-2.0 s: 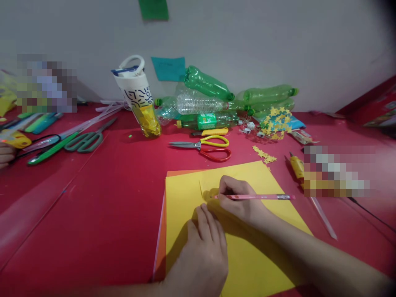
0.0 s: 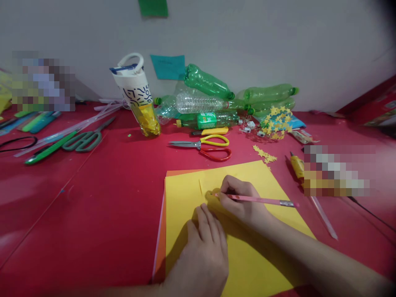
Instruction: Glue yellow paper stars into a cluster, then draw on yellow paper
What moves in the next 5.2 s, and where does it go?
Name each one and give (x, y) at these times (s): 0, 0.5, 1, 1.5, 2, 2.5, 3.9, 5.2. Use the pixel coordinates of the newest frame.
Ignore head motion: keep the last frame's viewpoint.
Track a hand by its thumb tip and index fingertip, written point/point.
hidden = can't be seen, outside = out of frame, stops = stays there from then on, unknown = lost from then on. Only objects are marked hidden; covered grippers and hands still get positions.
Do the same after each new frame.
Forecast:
pink pencil: (255, 200) (252, 205) (250, 201) (259, 190) (258, 207) (257, 208) (255, 201) (253, 206)
left hand: (219, 245)/(217, 217) (219, 244)/(217, 217) (219, 245)/(217, 217) (210, 215)/(207, 208) (206, 205)/(205, 182) (210, 212)/(205, 179) (213, 219)/(206, 180) unknown
right hand: (223, 196)/(227, 199) (218, 201)/(224, 206) (217, 198)/(223, 201) (225, 187)/(228, 190) (226, 207)/(226, 204) (226, 208)/(227, 211) (222, 197)/(224, 201) (219, 202)/(222, 206)

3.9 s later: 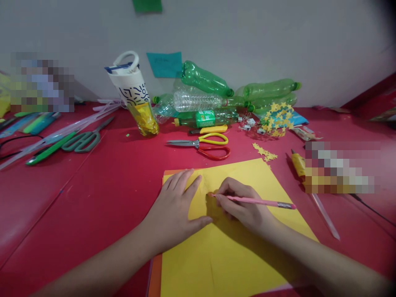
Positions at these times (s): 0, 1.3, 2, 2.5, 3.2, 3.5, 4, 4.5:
pink pencil: (252, 200) (250, 206) (256, 206) (260, 204) (254, 212) (254, 212) (259, 211) (251, 209)
right hand: (219, 196)/(222, 201) (216, 202)/(219, 206) (220, 199)/(223, 204) (223, 198)/(227, 203) (219, 206)/(222, 211) (217, 205)/(221, 210) (222, 207)/(220, 205) (217, 209)/(218, 211)

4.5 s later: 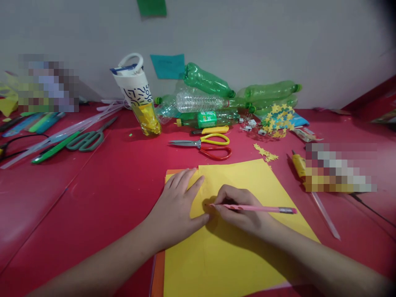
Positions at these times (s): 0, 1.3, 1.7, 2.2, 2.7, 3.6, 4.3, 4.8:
pink pencil: (252, 208) (257, 205) (258, 204) (251, 206) (251, 209) (259, 209) (254, 219) (265, 198)
right hand: (218, 208)/(220, 210) (222, 204)/(227, 207) (223, 206)/(228, 208) (218, 203)/(219, 207) (217, 203)/(217, 207) (223, 202)/(226, 206) (218, 209)/(218, 215) (226, 191)/(228, 199)

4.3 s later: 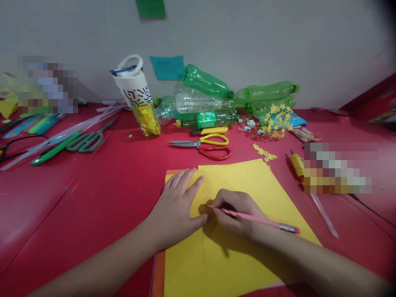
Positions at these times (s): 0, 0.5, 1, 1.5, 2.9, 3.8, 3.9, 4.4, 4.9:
pink pencil: (252, 219) (263, 197) (256, 212) (251, 212) (256, 211) (252, 215) (253, 215) (259, 212) (256, 219)
left hand: (206, 213)/(205, 179) (206, 211)/(202, 178) (207, 219)/(204, 181) (207, 223)/(204, 180) (208, 224)/(204, 180) (206, 223)/(204, 181) (207, 223)/(204, 181) (210, 227)/(204, 180) (205, 222)/(203, 181)
right hand: (218, 209)/(218, 215) (226, 191)/(227, 199) (220, 211)/(220, 212) (217, 216)/(219, 218) (223, 214)/(227, 217) (217, 210)/(218, 214) (219, 209)/(221, 214) (224, 207)/(226, 211) (219, 215)/(222, 220)

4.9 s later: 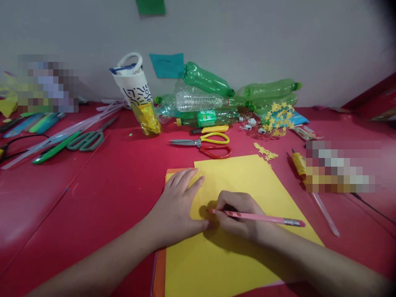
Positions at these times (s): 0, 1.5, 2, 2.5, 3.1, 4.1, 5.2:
pink pencil: (257, 217) (254, 221) (250, 219) (250, 219) (253, 219) (250, 222) (258, 223)
left hand: (206, 220)/(204, 179) (204, 233)/(202, 186) (199, 224)/(202, 186) (197, 217)/(202, 185) (196, 213)/(201, 185) (200, 232)/(201, 185) (201, 234)/(202, 185)
right hand: (220, 213)/(222, 218) (218, 222)/(216, 221) (217, 224)/(218, 228) (216, 220)/(216, 225) (217, 216)/(219, 221) (215, 222)/(217, 226) (220, 218)/(223, 223)

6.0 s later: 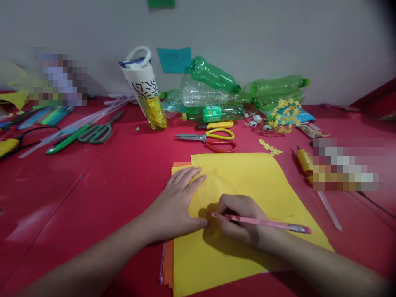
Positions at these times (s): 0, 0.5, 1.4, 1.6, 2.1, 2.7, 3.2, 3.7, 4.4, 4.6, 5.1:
pink pencil: (259, 222) (257, 219) (276, 172) (277, 175) (283, 171) (256, 205) (258, 204) (257, 205) (255, 203) (255, 203) (257, 201)
yellow paper sheet: (243, 217) (243, 217) (240, 212) (241, 211) (242, 210) (237, 210) stops
right hand: (220, 217)/(224, 222) (219, 218)/(222, 222) (260, 161)/(260, 155) (261, 162)/(264, 154) (271, 151)/(275, 143) (224, 206)/(219, 202) (226, 209)/(224, 207) (225, 208)/(225, 211) (222, 204)/(225, 209) (221, 202)/(224, 206) (226, 207)/(231, 208)

